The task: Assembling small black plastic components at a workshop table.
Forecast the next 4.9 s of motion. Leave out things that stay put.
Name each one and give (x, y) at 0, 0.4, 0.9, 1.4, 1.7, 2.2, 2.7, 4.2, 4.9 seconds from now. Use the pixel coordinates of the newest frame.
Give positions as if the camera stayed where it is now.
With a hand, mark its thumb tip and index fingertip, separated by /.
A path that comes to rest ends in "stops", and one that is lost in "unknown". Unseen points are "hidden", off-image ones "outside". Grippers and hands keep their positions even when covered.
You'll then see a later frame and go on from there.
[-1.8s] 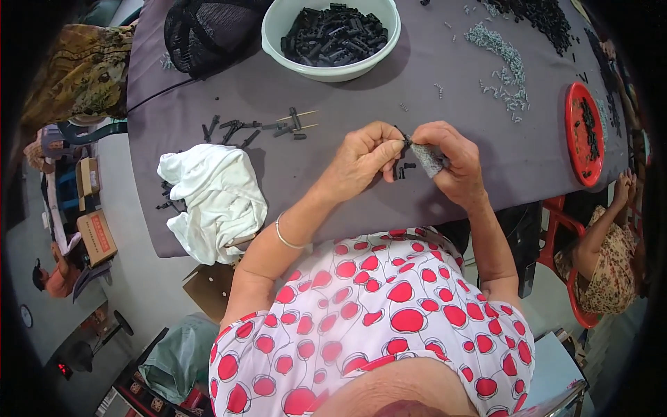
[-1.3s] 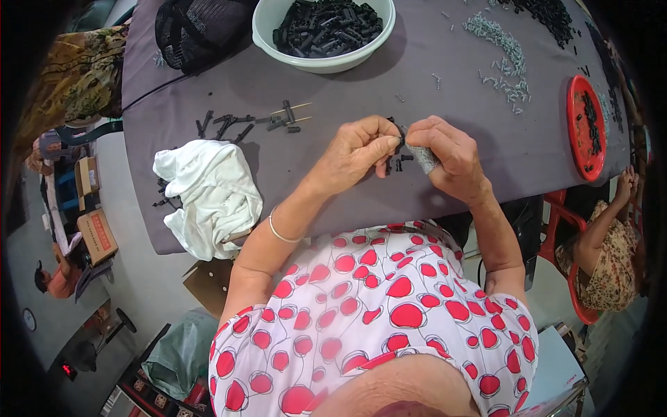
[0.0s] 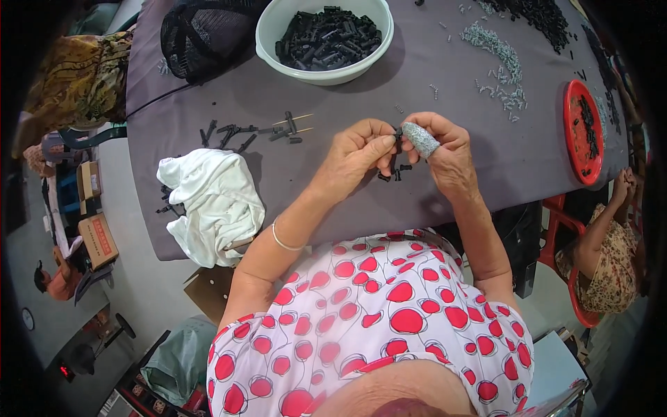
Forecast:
black plastic tube: (397, 134) (394, 137) (391, 134) (381, 123) (382, 123) (394, 134) (394, 138) (372, 121) (351, 118)
left hand: (388, 137)/(396, 139) (389, 139)/(394, 138) (384, 137)/(392, 136) (370, 123)/(379, 126) (371, 123)/(382, 127) (380, 135)/(391, 130) (378, 139)/(390, 135) (359, 123)/(367, 118) (336, 117)/(353, 116)
right hand: (409, 135)/(402, 126) (404, 139)/(400, 128) (430, 129)/(427, 115) (397, 105)/(388, 90) (394, 111)/(385, 98) (416, 136)/(409, 122) (415, 146)/(414, 124) (431, 139)/(422, 115) (408, 130)/(396, 117)

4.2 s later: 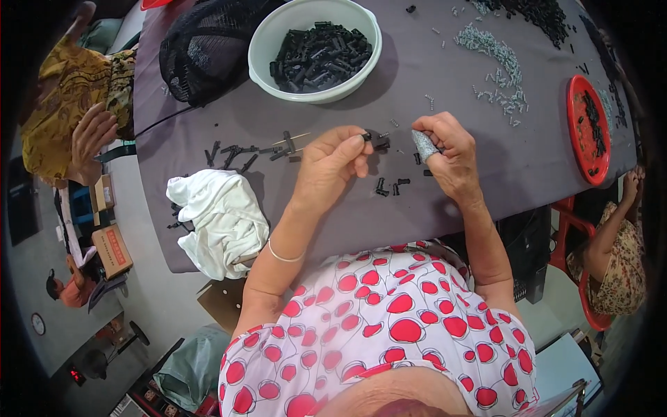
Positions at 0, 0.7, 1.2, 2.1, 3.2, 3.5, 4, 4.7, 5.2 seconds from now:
black plastic tube: (367, 137) (344, 136) (384, 146) (388, 151) (390, 150) (393, 150) (388, 141) stops
left hand: (354, 139)/(363, 134) (329, 136)/(346, 133) (370, 145)/(377, 142) (374, 148)/(385, 148) (377, 149)/(389, 151) (380, 150)/(391, 151) (377, 145)/(386, 140) stops
right hand: (430, 149)/(418, 126) (406, 141)/(393, 129) (416, 162)/(404, 146) (420, 164)/(405, 144) (428, 139)/(415, 119) (423, 134)/(413, 113) (412, 144)/(410, 126) (403, 151)/(401, 135) (401, 150)/(402, 136)

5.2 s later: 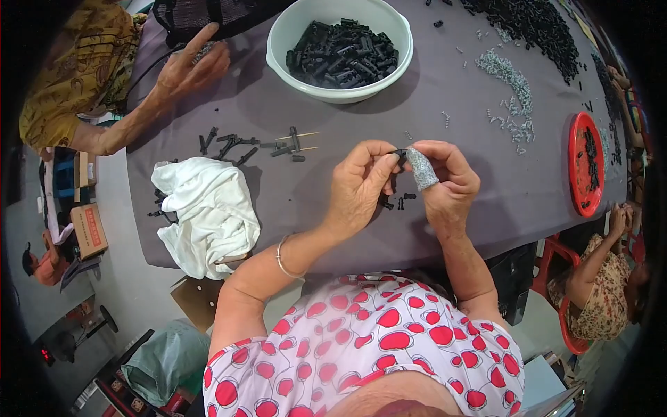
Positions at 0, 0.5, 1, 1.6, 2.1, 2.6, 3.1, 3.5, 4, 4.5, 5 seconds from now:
black plastic tube: (400, 154) (395, 153) (392, 148) (398, 151) (395, 151) (398, 151) (399, 160) (403, 162) (411, 174) (394, 152) (339, 34)
left hand: (391, 158)/(395, 155) (390, 157)/(392, 154) (388, 153)/(392, 151) (382, 149)/(397, 150) (386, 152)/(395, 152) (390, 156)/(396, 158) (373, 142)/(385, 145) (376, 141)/(388, 149) (403, 172)/(402, 168) (388, 159)/(386, 150) (341, 45)/(329, 34)
right hand: (411, 164)/(415, 149) (409, 159)/(409, 147) (405, 158)/(403, 143) (399, 168)/(404, 138) (390, 172)/(399, 142) (391, 171)/(399, 141) (393, 168)/(406, 152) (393, 170)/(409, 157) (445, 152)/(449, 130) (453, 167)/(450, 151) (446, 171)/(440, 159)

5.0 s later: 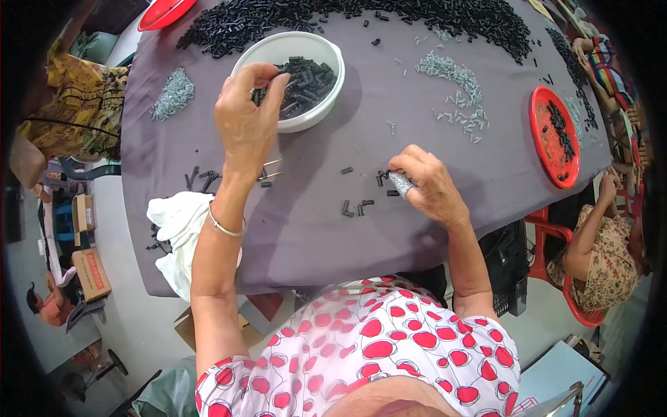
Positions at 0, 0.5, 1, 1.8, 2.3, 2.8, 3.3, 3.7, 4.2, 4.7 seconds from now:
black plastic tube: (408, 185) (408, 185) (408, 186) (408, 186) (374, 183) (371, 186) (377, 187) (380, 187) (373, 194) (356, 167)
left hand: (285, 81)/(274, 74) (340, 159)/(337, 152) (338, 169)/(337, 157) (332, 164)/(333, 157) (363, 192)/(360, 179) (361, 185)/(366, 187) (348, 176)/(367, 188) (365, 206)/(372, 192) (368, 198)/(372, 194) (349, 171)/(352, 170)
right hand: (406, 175)/(397, 165) (402, 140)/(399, 131) (397, 157)/(398, 151) (415, 195)/(405, 183) (394, 192)/(387, 178) (389, 198)/(380, 181) (388, 201)/(388, 185) (388, 197)/(386, 184) (383, 202)/(381, 188) (403, 153)/(401, 142)

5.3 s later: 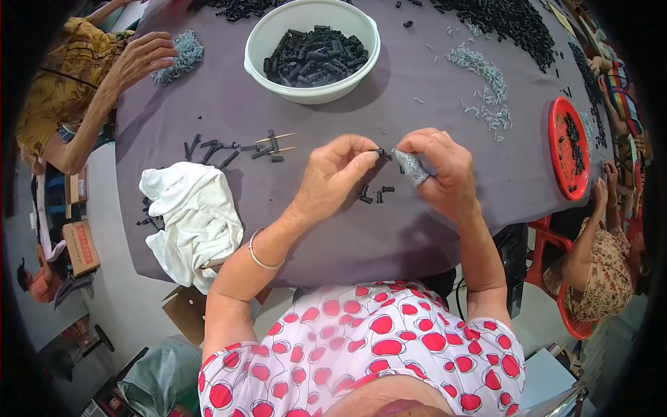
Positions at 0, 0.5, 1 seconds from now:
black plastic tube: (379, 152) (383, 152) (358, 134)
left hand: (374, 155)/(376, 154) (375, 155)/(378, 153) (351, 140)/(360, 140)
right hand: (411, 161)/(407, 147) (405, 173)/(394, 145) (438, 157)/(426, 125)

